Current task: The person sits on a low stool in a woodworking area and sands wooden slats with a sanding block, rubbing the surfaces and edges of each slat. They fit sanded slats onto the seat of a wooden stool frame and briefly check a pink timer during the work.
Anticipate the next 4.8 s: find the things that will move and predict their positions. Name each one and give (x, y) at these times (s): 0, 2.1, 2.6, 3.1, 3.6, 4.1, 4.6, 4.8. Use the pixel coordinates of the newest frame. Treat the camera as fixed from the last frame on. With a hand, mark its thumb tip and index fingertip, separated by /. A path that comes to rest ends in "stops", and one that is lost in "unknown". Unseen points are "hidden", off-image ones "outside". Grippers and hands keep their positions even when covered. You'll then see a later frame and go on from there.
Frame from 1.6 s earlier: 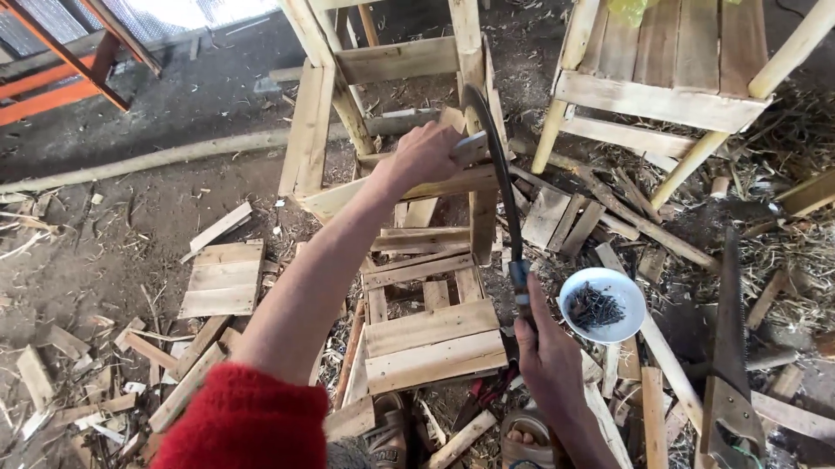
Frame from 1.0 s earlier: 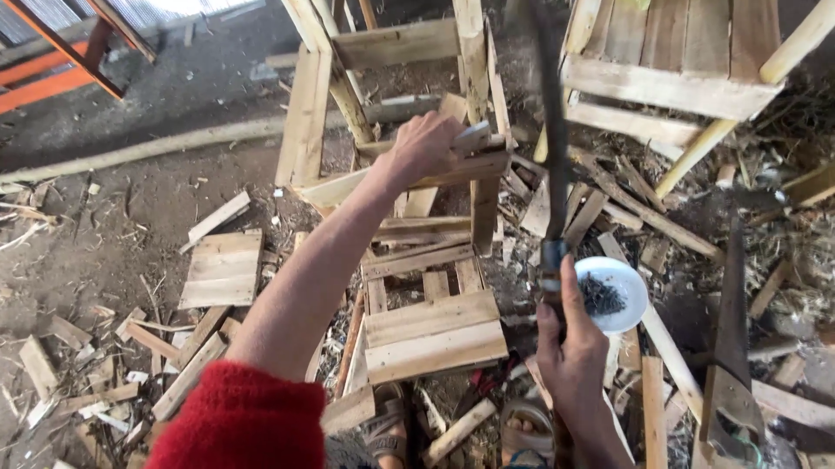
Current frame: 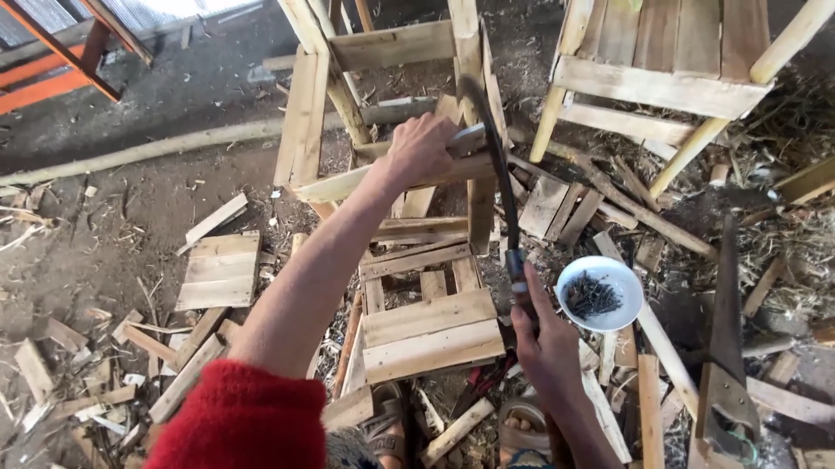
curved machete: (506, 195) hidden hidden (746, 463) outside stops
wide pale wooden slat: (461, 129) (411, 254) (452, 282) (438, 296) (444, 290) stops
left hand: (441, 144)/(444, 147) (475, 241)/(479, 213) (517, 315)/(512, 270) (510, 306)/(495, 263) (369, 303)/(366, 297) (382, 312)/(381, 305) stops

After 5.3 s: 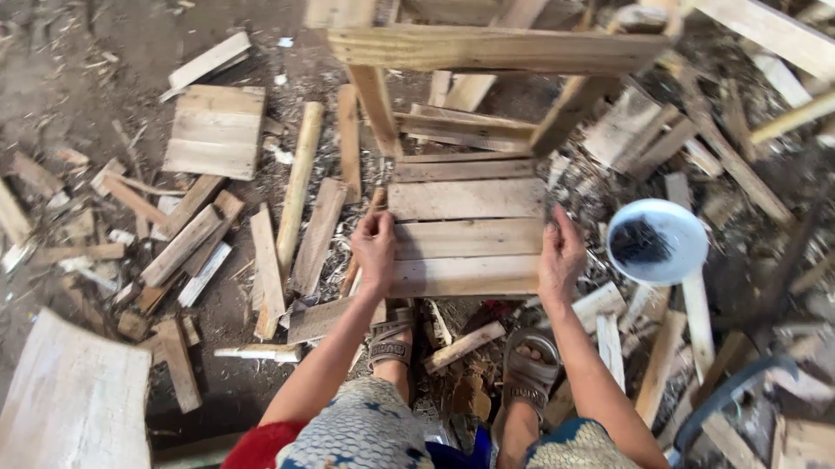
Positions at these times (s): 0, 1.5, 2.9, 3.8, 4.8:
wide pale wooden slat: (466, 199) (466, 199) (493, 225) (472, 227) (447, 243)
brown sanding block: hidden hidden (501, 212) (476, 225) (479, 226)
left hand: (393, 217)/(394, 217) (327, 325)/(329, 321) (454, 222)/(448, 213) (416, 258)/(418, 244) outside
right hand: (550, 227)/(555, 207) (587, 408)/(557, 408) (500, 229)/(504, 218) (497, 250)/(460, 223) (490, 248)/(478, 216)

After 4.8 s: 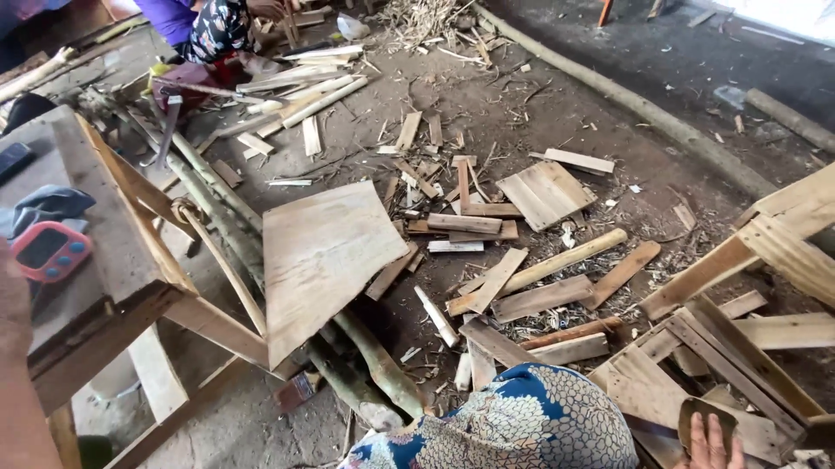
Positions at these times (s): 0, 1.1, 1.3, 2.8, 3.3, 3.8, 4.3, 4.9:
wide pale wooden slat: (678, 406) (678, 406) (678, 406) (678, 406) (678, 406) (678, 406) (685, 416) (752, 413)
brown sanding block: (706, 422) (703, 405) (700, 402) (700, 431) (695, 432) (694, 425) outside outside
pink digital timer: (50, 251) (254, 231) (256, 230) hidden hidden hidden hidden hidden
left hand: outside/(29, 246) (278, 238)/(239, 211) (283, 237)/(244, 209) unknown
right hand: (675, 448)/(687, 415) (670, 400)/(677, 370) (663, 397)/(670, 367) (694, 454)/(690, 417) (686, 444)/(685, 420) (686, 438)/(686, 415) outside outside/(794, 466)

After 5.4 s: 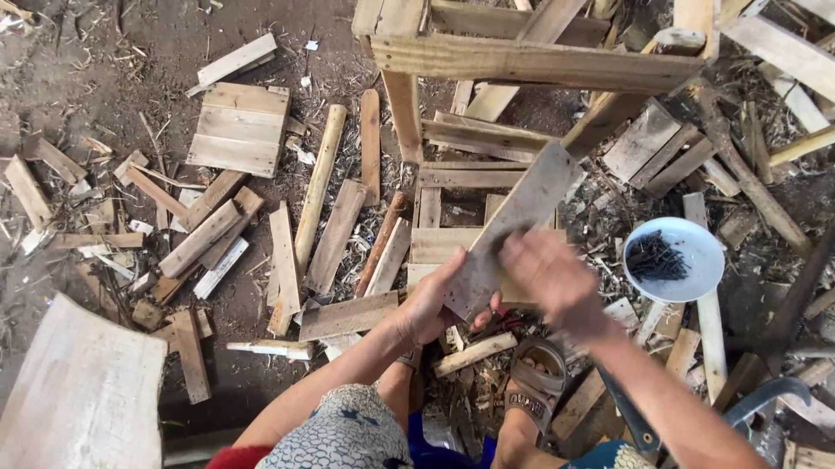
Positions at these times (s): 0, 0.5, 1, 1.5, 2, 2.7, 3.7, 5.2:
wide pale wooden slat: (513, 229) (505, 250) (501, 240) (504, 249) (539, 235) (553, 238) (492, 225) (491, 204)
brown sanding block: (513, 250) (515, 254) (513, 253) (508, 261) (602, 241) (617, 253) (620, 236) (607, 242)
left hand: (453, 242)/(502, 267) (461, 257)/(497, 285) (452, 255)/(490, 278) (455, 260)/(493, 289) (491, 296)/(498, 255) (493, 296)/(488, 261) (450, 227)/(444, 181) (444, 212)/(435, 216)
right hand: (538, 247)/(524, 226) (546, 256)/(526, 233) (539, 259)/(517, 240) (531, 289)/(509, 250) (599, 238)/(583, 230) (595, 250)/(586, 247) (614, 245)/(618, 236) (597, 250)/(600, 243)

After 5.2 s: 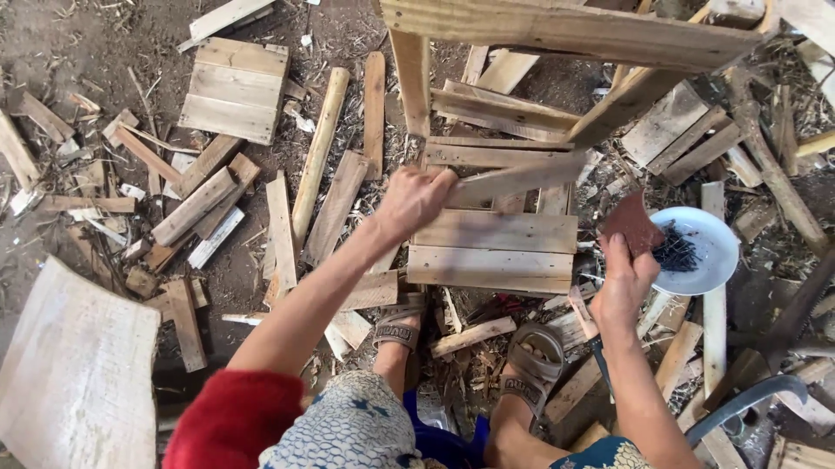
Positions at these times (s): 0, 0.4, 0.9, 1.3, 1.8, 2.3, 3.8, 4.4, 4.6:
wide pale wooden slat: (509, 180) (526, 223) (520, 232) (513, 236) (514, 239) (512, 238) (512, 234) (527, 235) (514, 234)
brown sanding block: (631, 227) (497, 249) (534, 223) (544, 212) (534, 215) (525, 223) (543, 213) (524, 240) (552, 204)
left hand: (456, 186)/(447, 189) (472, 262)/(476, 228) (479, 267)/(473, 240) (479, 264)/(469, 235) (484, 271)/(470, 228) (483, 274)/(471, 215) (478, 269)/(466, 203) stops
right hand: (620, 236)/(624, 228) (538, 258)/(512, 236) (540, 244)/(526, 216) (538, 227)/(529, 216) (542, 230)/(521, 212) (535, 235)/(513, 214) (547, 209)/(537, 219) (538, 229)/(529, 216) (563, 230)/(541, 198)

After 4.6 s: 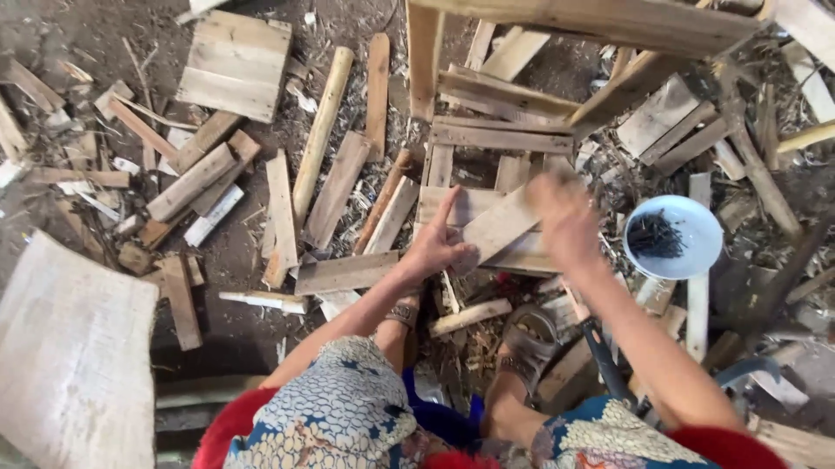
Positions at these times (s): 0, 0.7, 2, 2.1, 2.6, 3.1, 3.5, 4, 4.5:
wide pale wooden slat: (511, 218) (517, 217) (517, 214) (524, 213) (521, 212) (525, 209) (515, 204) (524, 204) (512, 207)
brown sanding block: (547, 190) (525, 204) (560, 176) (518, 222) (575, 187) (514, 236) (571, 176) (501, 218) (545, 176)
left hand: (474, 249)/(461, 190) (474, 247)/(460, 187) (479, 246)/(462, 183) (479, 248)/(464, 185) (483, 250)/(472, 183) (479, 244)/(467, 181) (483, 243)/(480, 179) (479, 240)/(473, 179) (480, 246)/(473, 184)
right hand: (556, 215)/(536, 184) (545, 217)/(517, 193) (559, 191)/(543, 174) (536, 211)/(523, 199) (570, 212)/(561, 185) (538, 250)/(521, 223) (566, 191)/(555, 183) (519, 221)/(505, 205) (554, 197)/(543, 167)

